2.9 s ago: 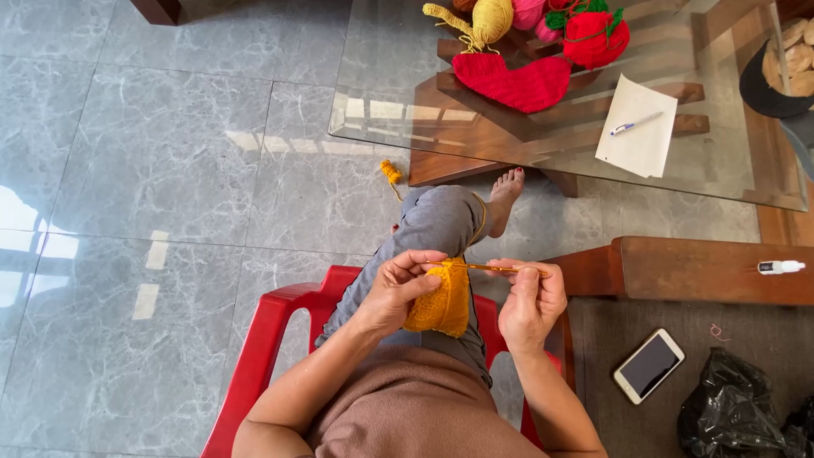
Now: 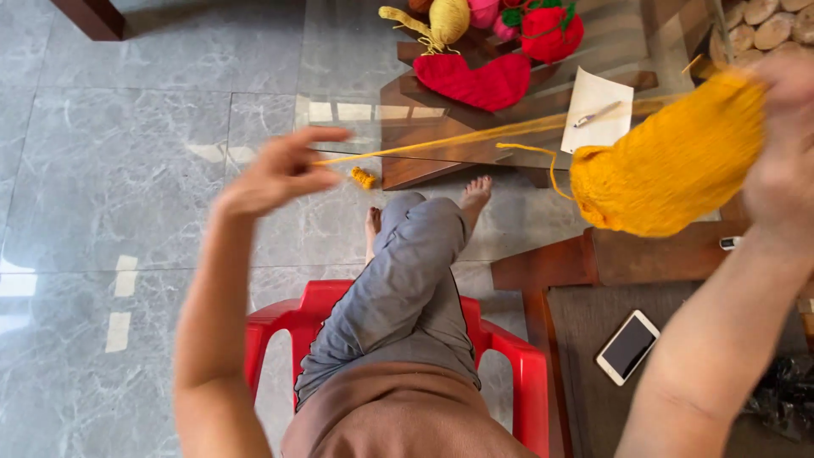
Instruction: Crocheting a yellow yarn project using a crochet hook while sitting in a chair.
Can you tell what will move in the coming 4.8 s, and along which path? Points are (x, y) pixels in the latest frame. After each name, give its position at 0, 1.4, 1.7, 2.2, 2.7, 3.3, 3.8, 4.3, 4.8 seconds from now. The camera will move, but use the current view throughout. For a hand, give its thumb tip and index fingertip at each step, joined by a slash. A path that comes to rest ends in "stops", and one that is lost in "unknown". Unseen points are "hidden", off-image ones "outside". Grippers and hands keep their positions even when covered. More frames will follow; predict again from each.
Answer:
yellow crochet piece: (668, 159) (468, 332) (460, 326) (456, 311) (458, 332) (445, 322) stops
orange crochet hook: hidden (500, 290) (491, 288) (498, 325) (500, 309) (503, 311) (489, 310) (487, 308) (483, 304)
left hand: (332, 174)/(349, 143) (412, 285)/(399, 297) (423, 272)/(424, 228) (439, 339)/(449, 306) (472, 307)/(456, 271) (410, 277)/(404, 303) (457, 297)/(399, 225) (453, 302)/(387, 235) (455, 291)/(376, 235)
right hand: (766, 120)/(736, 114) (471, 299)/(457, 301) (458, 288)/(449, 282) (480, 314)/(482, 304) (480, 297)/(483, 288) (482, 304)/(482, 294) (468, 298)/(471, 294) (463, 297)/(463, 291) (459, 294)/(464, 289)

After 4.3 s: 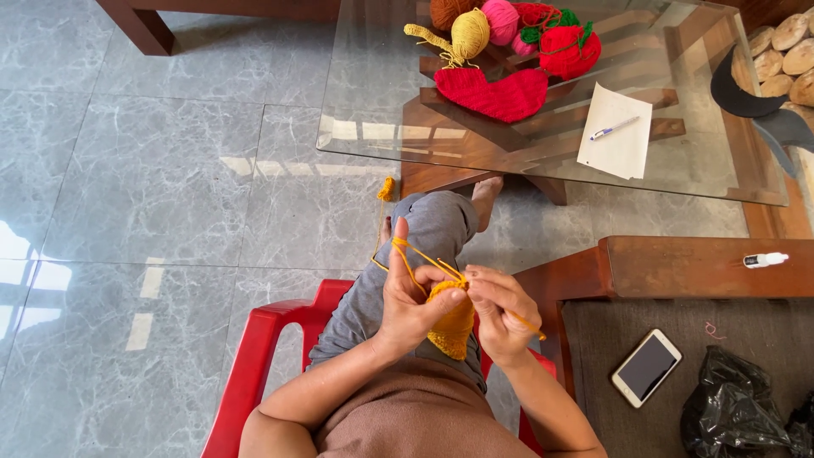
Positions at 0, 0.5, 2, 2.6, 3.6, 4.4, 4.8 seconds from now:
yellow crochet piece: (450, 321) (449, 317) (458, 321) (459, 320) (469, 321) (482, 315) (507, 282)
orange crochet hook: (492, 300) (488, 296) (480, 264) (501, 279) (477, 263) (514, 230) (610, 216)
left hand: (460, 294)/(398, 227) (462, 284)/(387, 225) (477, 324)/(447, 235) (467, 305)/(423, 228) (488, 325)/(455, 238) (498, 288)/(502, 194) (514, 269)/(496, 135)
right hand: (469, 289)/(469, 283) (466, 284)/(470, 280) (474, 257)/(472, 277) (493, 283)/(489, 280) (476, 267)/(460, 263) (508, 237)/(507, 257) (585, 215)/(577, 212)

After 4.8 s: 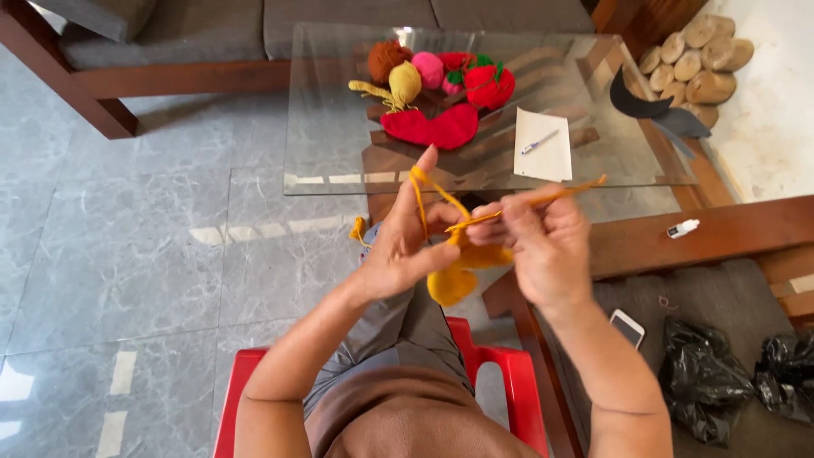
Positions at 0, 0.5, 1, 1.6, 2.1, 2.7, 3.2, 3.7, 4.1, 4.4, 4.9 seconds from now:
yellow crochet piece: (458, 268) (435, 321) (440, 323) (441, 324) (439, 325) (436, 306) (439, 308) (444, 299) (447, 328) (430, 322) (409, 316)
orange crochet hook: (527, 204) (478, 282) (483, 294) (482, 291) (481, 298) (496, 252) (486, 246) (466, 250) (450, 266) (441, 277) (427, 256)
left hand: (461, 257)/(431, 154) (427, 300)/(405, 228) (439, 309)/(412, 239) (435, 306)/(402, 239) (436, 306)/(398, 238) (443, 285)/(389, 214) (444, 289)/(402, 218) (445, 274)/(403, 219) (456, 296)/(401, 224) (452, 292)/(372, 219) (424, 265)/(352, 228)
right hand: (508, 205)/(503, 205) (452, 284)/(456, 278) (462, 292)/(461, 291) (469, 293)/(464, 291) (460, 299)/(456, 295) (480, 259)/(477, 254) (470, 254)/(469, 250) (479, 238)/(469, 222) (446, 227)/(439, 212) (418, 223)/(399, 214) (433, 265)/(423, 248)

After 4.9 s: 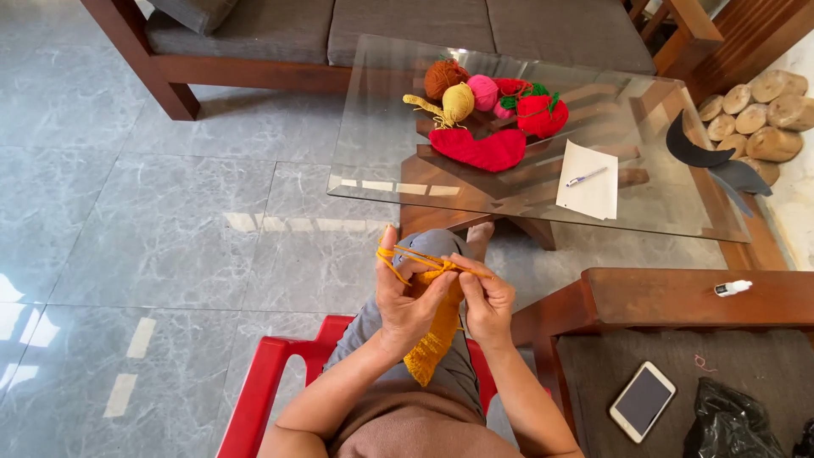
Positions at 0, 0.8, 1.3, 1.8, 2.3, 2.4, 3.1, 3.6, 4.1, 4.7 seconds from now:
yellow crochet piece: (434, 326) (438, 327) (433, 334) (430, 336) (434, 336) (434, 336) (434, 336) (441, 337) (443, 339) (439, 331)
orange crochet hook: (458, 267) (483, 283) (477, 290) (472, 299) (489, 307) (492, 310) (502, 327) (495, 304) (467, 311) (487, 320)
left hand: (454, 277)/(387, 231) (447, 281)/(387, 230) (444, 296)/(381, 229) (439, 296)/(373, 239) (431, 298)/(382, 233) (430, 299)/(383, 234) (428, 299)/(411, 233) (447, 308)/(412, 245) (447, 298)/(412, 239) (427, 290)/(404, 237)
right hand: (463, 277)/(454, 259) (465, 278)/(463, 273) (465, 295)/(458, 291) (447, 291)/(444, 287) (466, 305)/(460, 303) (469, 308)/(462, 305) (483, 322)/(478, 320) (471, 301)/(468, 303) (456, 304)/(446, 303) (464, 311)/(458, 307)

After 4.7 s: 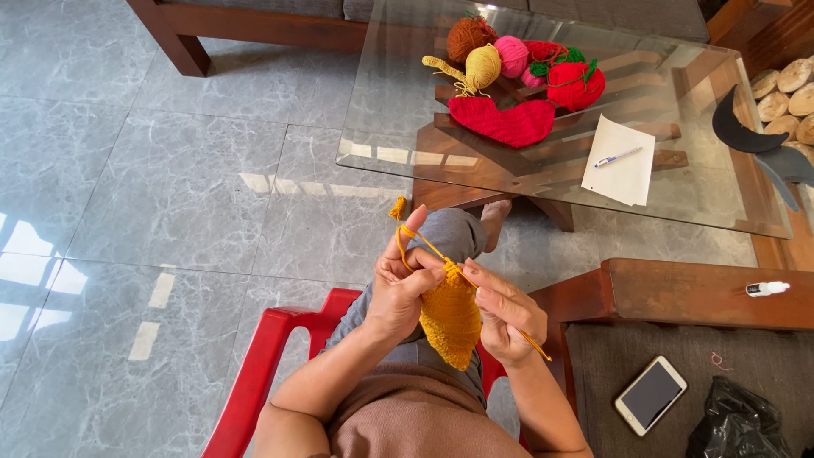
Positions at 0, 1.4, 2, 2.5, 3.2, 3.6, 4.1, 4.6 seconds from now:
orange crochet hook: (501, 312) (507, 279) (501, 297) (495, 299) (512, 274) (519, 279) (521, 288) (472, 314)
left hand: (439, 273)/(417, 216) (463, 289)/(423, 214) (444, 284)/(419, 223) (445, 285)/(411, 220) (436, 277)/(419, 227) (436, 279)/(417, 228) (437, 280)/(416, 229) (436, 276)/(402, 241)
right hand: (478, 300)/(472, 296) (482, 272)/(476, 269) (482, 289)/(478, 287) (477, 290)/(471, 283) (516, 275)/(508, 274) (520, 276)/(513, 277) (513, 285)/(506, 288) (458, 304)/(457, 298)

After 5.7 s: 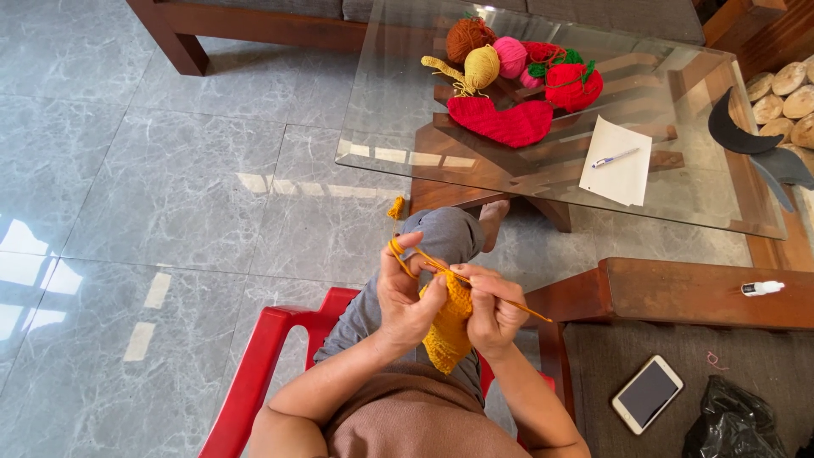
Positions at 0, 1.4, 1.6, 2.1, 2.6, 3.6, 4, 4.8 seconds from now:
yellow crochet piece: (446, 322) (447, 325) (444, 327) (448, 327) (450, 328) (431, 327) stops
orange crochet hook: (487, 290) (507, 314) (511, 326) (512, 307) (475, 295) (506, 336) (512, 319) (517, 282)
left hand: (447, 278)/(418, 234) (455, 292)/(421, 213) (452, 290)/(428, 219) (453, 294)/(435, 232) (459, 286)/(430, 221) (439, 289)/(449, 235) (430, 296)/(447, 249) (449, 286)/(439, 232)
right hand: (479, 284)/(472, 280) (493, 306)/(485, 295) (497, 315)/(492, 304) (500, 301)/(492, 297) (466, 294)/(465, 291) (491, 327)/(488, 320) (503, 317)/(493, 313) (512, 284)/(505, 281)

